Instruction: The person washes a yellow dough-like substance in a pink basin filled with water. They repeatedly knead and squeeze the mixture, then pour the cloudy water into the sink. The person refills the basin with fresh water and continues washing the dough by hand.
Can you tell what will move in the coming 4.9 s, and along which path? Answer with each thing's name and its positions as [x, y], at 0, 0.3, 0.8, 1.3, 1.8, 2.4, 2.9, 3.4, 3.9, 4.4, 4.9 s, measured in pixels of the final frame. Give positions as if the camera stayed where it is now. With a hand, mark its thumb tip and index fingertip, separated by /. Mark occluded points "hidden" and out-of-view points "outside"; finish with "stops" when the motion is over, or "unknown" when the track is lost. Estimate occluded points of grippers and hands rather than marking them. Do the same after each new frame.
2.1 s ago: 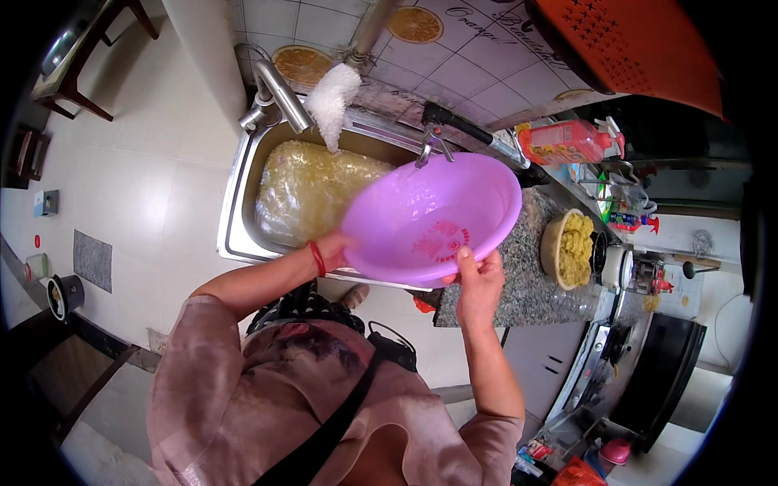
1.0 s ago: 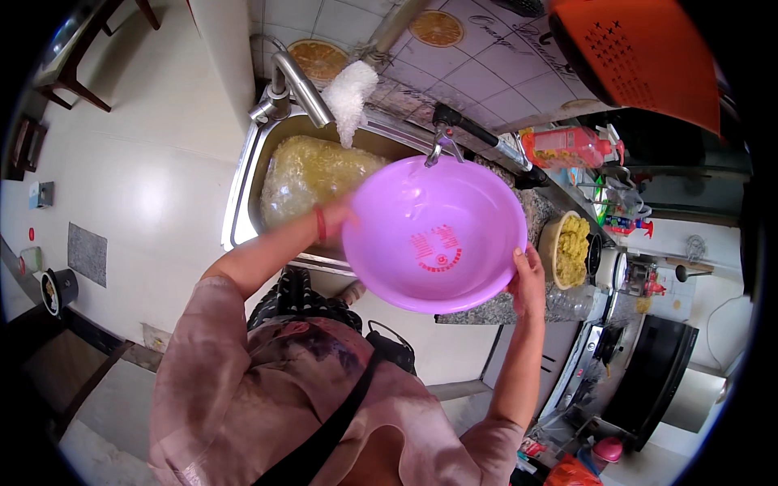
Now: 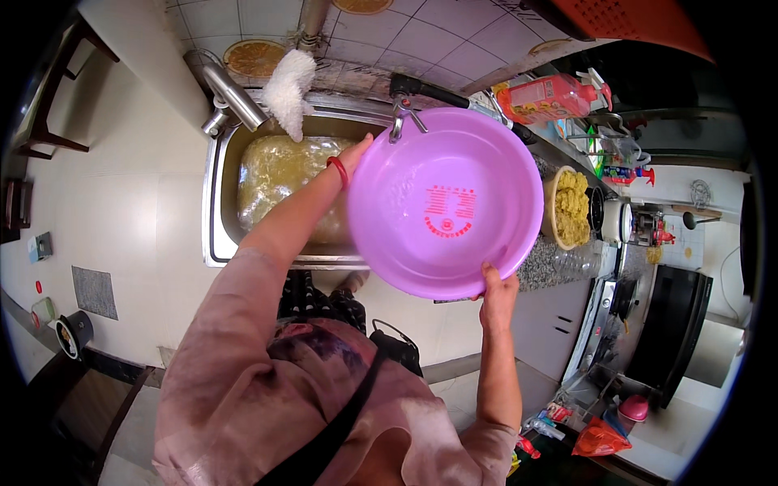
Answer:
pink plastic basin: [445, 204] [459, 205] [397, 217] [345, 198] [336, 205] [348, 219] [399, 227] [380, 208] [386, 194] [397, 198] [428, 215]
left hand: [371, 136]/[388, 149] [398, 134]/[407, 143] [328, 165]/[339, 169] [283, 215]/[287, 212] [281, 232]/[284, 231] [282, 238]/[286, 234] [296, 236]/[316, 242] [327, 239]/[345, 248] [357, 238]/[375, 248] [368, 238]/[383, 243] [391, 242]/[399, 240]
right hand: [488, 262]/[486, 261] [494, 265]/[493, 263] [470, 249]/[464, 248] [411, 181]/[414, 171] [358, 149]/[359, 139] [389, 150]/[390, 131] [473, 172]/[470, 171] [417, 108]/[419, 115] [352, 163]/[351, 151] [333, 195]/[331, 187] [436, 236]/[439, 214]

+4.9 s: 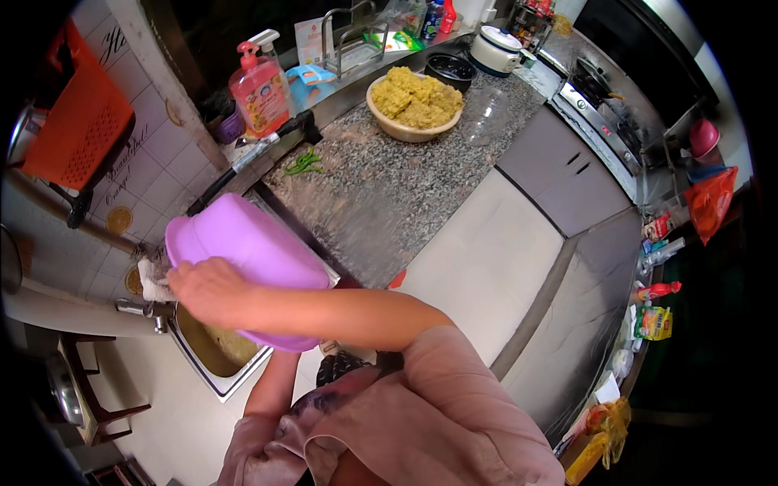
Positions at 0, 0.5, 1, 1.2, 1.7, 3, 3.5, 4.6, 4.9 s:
pink plastic basin: [249, 265] [344, 226] [358, 197] [361, 195] [364, 196] [365, 193] [362, 201] [368, 201] [374, 193]
yellow dough clump: hidden hidden hidden hidden [427, 121] [396, 121] [403, 140] stops
yellow dough clump: hidden hidden hidden hidden hidden [428, 111] [420, 107] [416, 111] [416, 98]
left hand: [288, 294]/[301, 285] [286, 274]/[282, 266] [297, 230]/[297, 228] [307, 230]/[306, 228] [313, 237]/[301, 243] [328, 238]/[322, 237] [326, 252]/[317, 250] [340, 254]/[327, 251] [346, 245]/[335, 242]
right hand: [193, 291]/[186, 279] [417, 201]/[416, 188] [424, 183]/[422, 171] [440, 177]/[435, 165] [450, 109]/[439, 88] [399, 150]/[384, 129] [428, 125]/[407, 124] [425, 117]/[417, 102] [423, 103]/[416, 90]

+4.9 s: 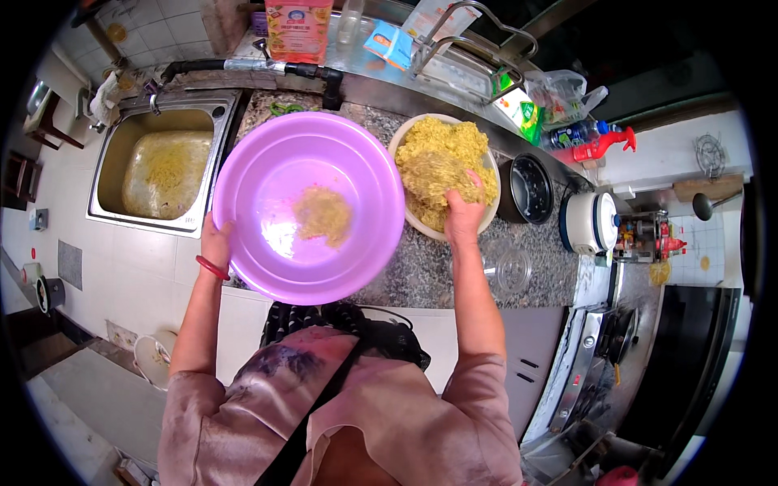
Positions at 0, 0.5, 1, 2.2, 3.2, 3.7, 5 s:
yellow dough clump: [438, 177] [271, 190] stops
right hand: [444, 189]/[459, 170] [354, 221]/[361, 191] [395, 189]/[402, 177] [444, 202]/[459, 194] [411, 203]/[432, 194] [402, 194]/[427, 196] [429, 202]/[432, 188]

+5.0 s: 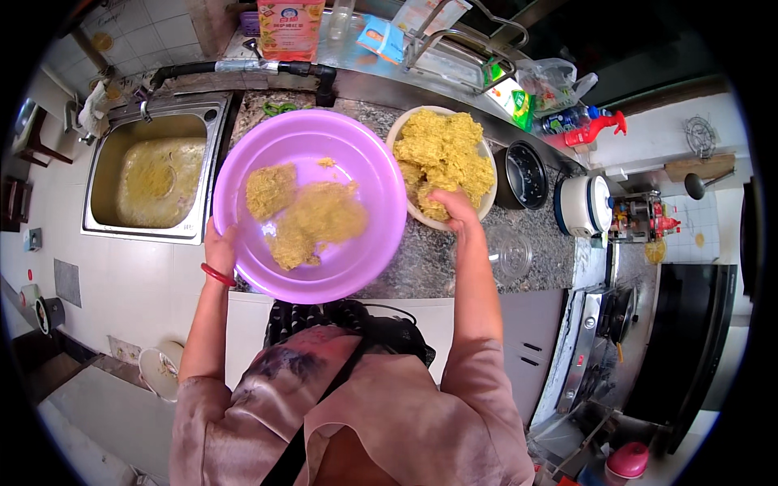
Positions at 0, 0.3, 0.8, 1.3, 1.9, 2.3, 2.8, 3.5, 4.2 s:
yellow dough clump: [462, 174] [462, 174] [462, 174] [467, 171] [476, 163] [354, 186] [330, 250] stops
yellow dough clump: hidden hidden hidden hidden hidden [466, 190] [466, 190] [465, 187] [480, 185]
right hand: [429, 193]/[430, 179] [424, 181]/[421, 171] [424, 186]/[451, 140] [438, 175]/[448, 145] [484, 166]/[499, 154] [362, 186]/[372, 154] [440, 191]/[442, 185] [449, 192]/[448, 184] [480, 190]/[495, 179]

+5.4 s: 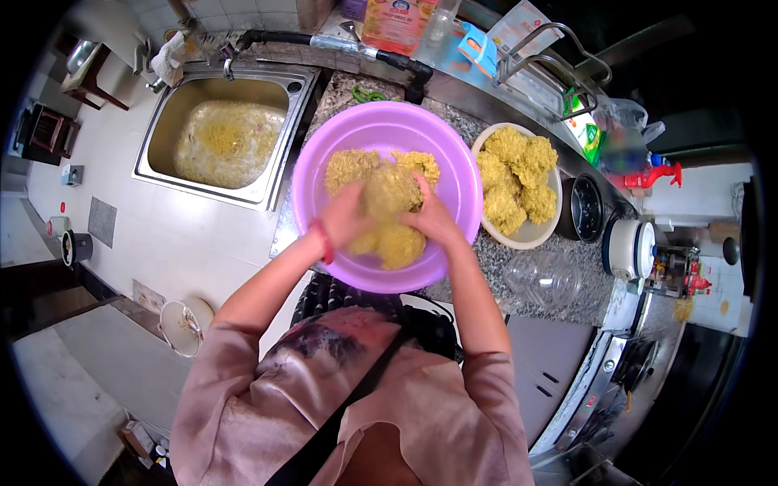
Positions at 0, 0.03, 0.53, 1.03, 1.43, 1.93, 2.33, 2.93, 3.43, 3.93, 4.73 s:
yellow dough clump: [350, 170] [350, 170] [350, 170] [350, 170] [350, 170] [353, 163] [372, 177] hidden hidden hidden hidden
yellow dough clump: [390, 192] [393, 191] [393, 189] [387, 183] [392, 190] [400, 176] [394, 182] [392, 183] [393, 183] [391, 183] [391, 175]
left hand: [374, 218]/[367, 180] [384, 218]/[377, 177] [372, 191]/[375, 172] [382, 213]/[373, 184] [363, 205]/[353, 180] [346, 167]/[354, 169] [359, 181]/[363, 159] [389, 156]/[372, 155] [376, 205]/[381, 160] [380, 183]/[381, 172] [396, 138]/[391, 147]
right hand: [406, 212]/[416, 174] [403, 212]/[414, 172] [424, 202]/[420, 172] [405, 206]/[410, 181] [418, 197]/[415, 178] [356, 179]/[363, 147] [413, 196]/[417, 163] [409, 168]/[407, 177] [412, 192]/[420, 159] [396, 200]/[405, 176] [405, 161]/[403, 163]

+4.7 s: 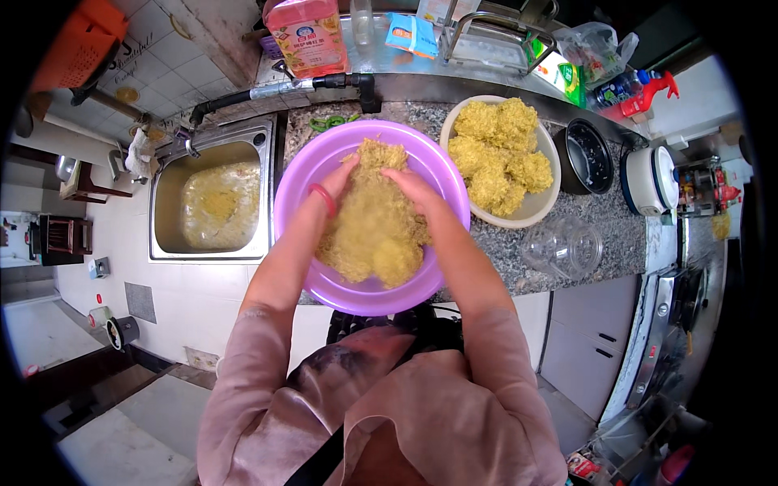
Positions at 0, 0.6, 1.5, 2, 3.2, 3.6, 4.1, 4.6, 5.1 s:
yellow dough clump: [395, 261] [395, 261] [390, 252] [363, 222] [365, 211] hidden hidden hidden hidden
yellow dough clump: [374, 191] [365, 201] [369, 202] [369, 202] [364, 220] stops
left hand: [362, 156]/[365, 164] [350, 201]/[350, 173] [359, 258]/[350, 212] [351, 223]/[349, 198] [336, 213]/[319, 182] [368, 234]/[344, 216] [350, 219]/[338, 208] [337, 227]/[323, 181] [354, 239]/[360, 239]
right hand: [382, 174]/[384, 174] [381, 217]/[385, 185] [396, 261]/[403, 225] [376, 191]/[381, 201] [395, 197]/[407, 181] [392, 217]/[421, 200] [392, 206]/[389, 203] [405, 215]/[421, 179] [392, 268]/[408, 216]

